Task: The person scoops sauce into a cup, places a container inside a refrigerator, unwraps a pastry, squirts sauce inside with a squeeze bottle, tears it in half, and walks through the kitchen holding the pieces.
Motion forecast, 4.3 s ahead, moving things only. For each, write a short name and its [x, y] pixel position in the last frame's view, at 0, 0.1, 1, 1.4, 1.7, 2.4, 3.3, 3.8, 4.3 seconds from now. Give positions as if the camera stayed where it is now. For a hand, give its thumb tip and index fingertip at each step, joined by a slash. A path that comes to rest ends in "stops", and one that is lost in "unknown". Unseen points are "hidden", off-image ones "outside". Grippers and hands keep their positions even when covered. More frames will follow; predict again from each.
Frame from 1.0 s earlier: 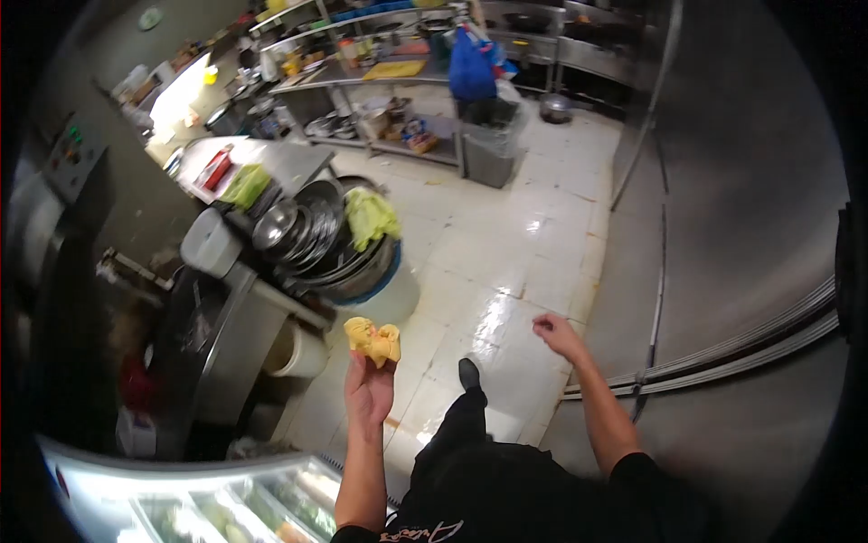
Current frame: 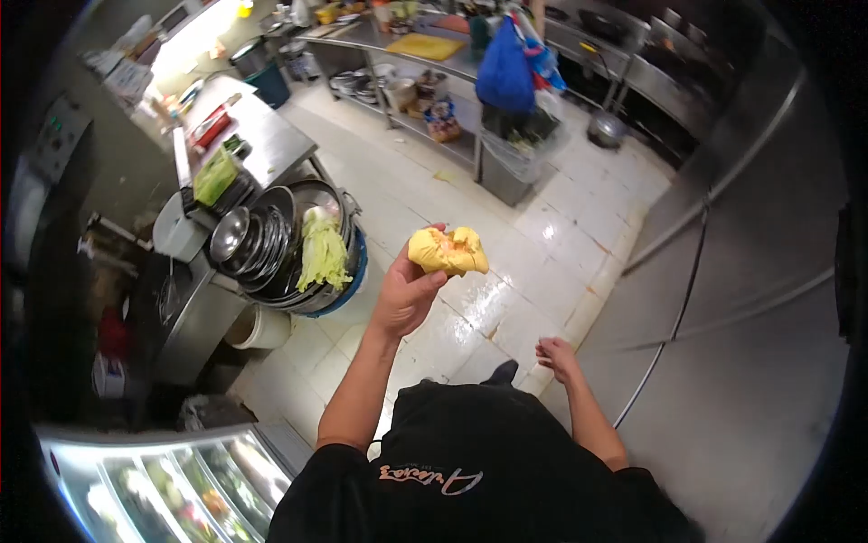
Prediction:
yellow filled pastry: [446, 251] [453, 251] [383, 389] [381, 407] [380, 413] [355, 434] [342, 416] [371, 394] [429, 305]
small yellow pastry piece: hidden hidden hidden hidden hidden [382, 411] [424, 346] [447, 316] [538, 244]
left hand: [441, 273]/[438, 227] [455, 276]/[444, 231] [399, 407]/[363, 379] [400, 423]/[354, 392] [409, 428]/[353, 393] [379, 449]/[338, 418] [348, 433]/[328, 394] [380, 406]/[356, 373] [434, 315]/[413, 285]
right hand: [541, 341]/[539, 342] [537, 305]/[535, 299] [424, 396]/[393, 359] [412, 412]/[378, 379] [413, 416]/[375, 387] [393, 426]/[370, 407] [440, 359]/[411, 333] [463, 332]/[439, 300] [547, 260]/[539, 232]

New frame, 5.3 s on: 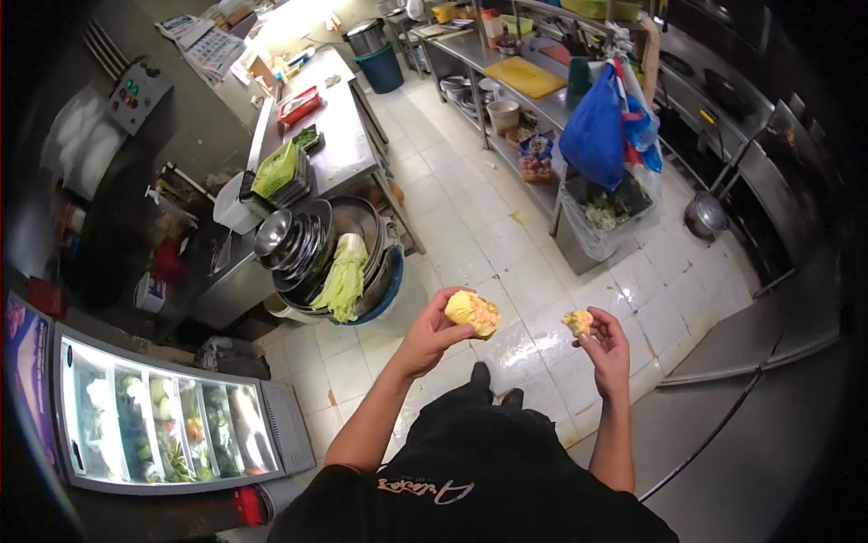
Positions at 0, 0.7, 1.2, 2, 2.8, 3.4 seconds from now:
yellow filled pastry: [472, 314] [458, 171] [476, 96] [439, 73] [396, 41] [366, 36]
small yellow pastry piece: [578, 322] [519, 190] [499, 86] [450, 1] hidden hidden
left hand: [471, 329]/[472, 291] [453, 172]/[459, 162] [471, 97]/[475, 90] [439, 73]/[436, 72] [393, 40]/[395, 41] [365, 34]/[363, 38]
right hand: [581, 338]/[588, 311] [526, 197]/[524, 184] [506, 87]/[502, 80] outside outside [394, 36]/[388, 35]

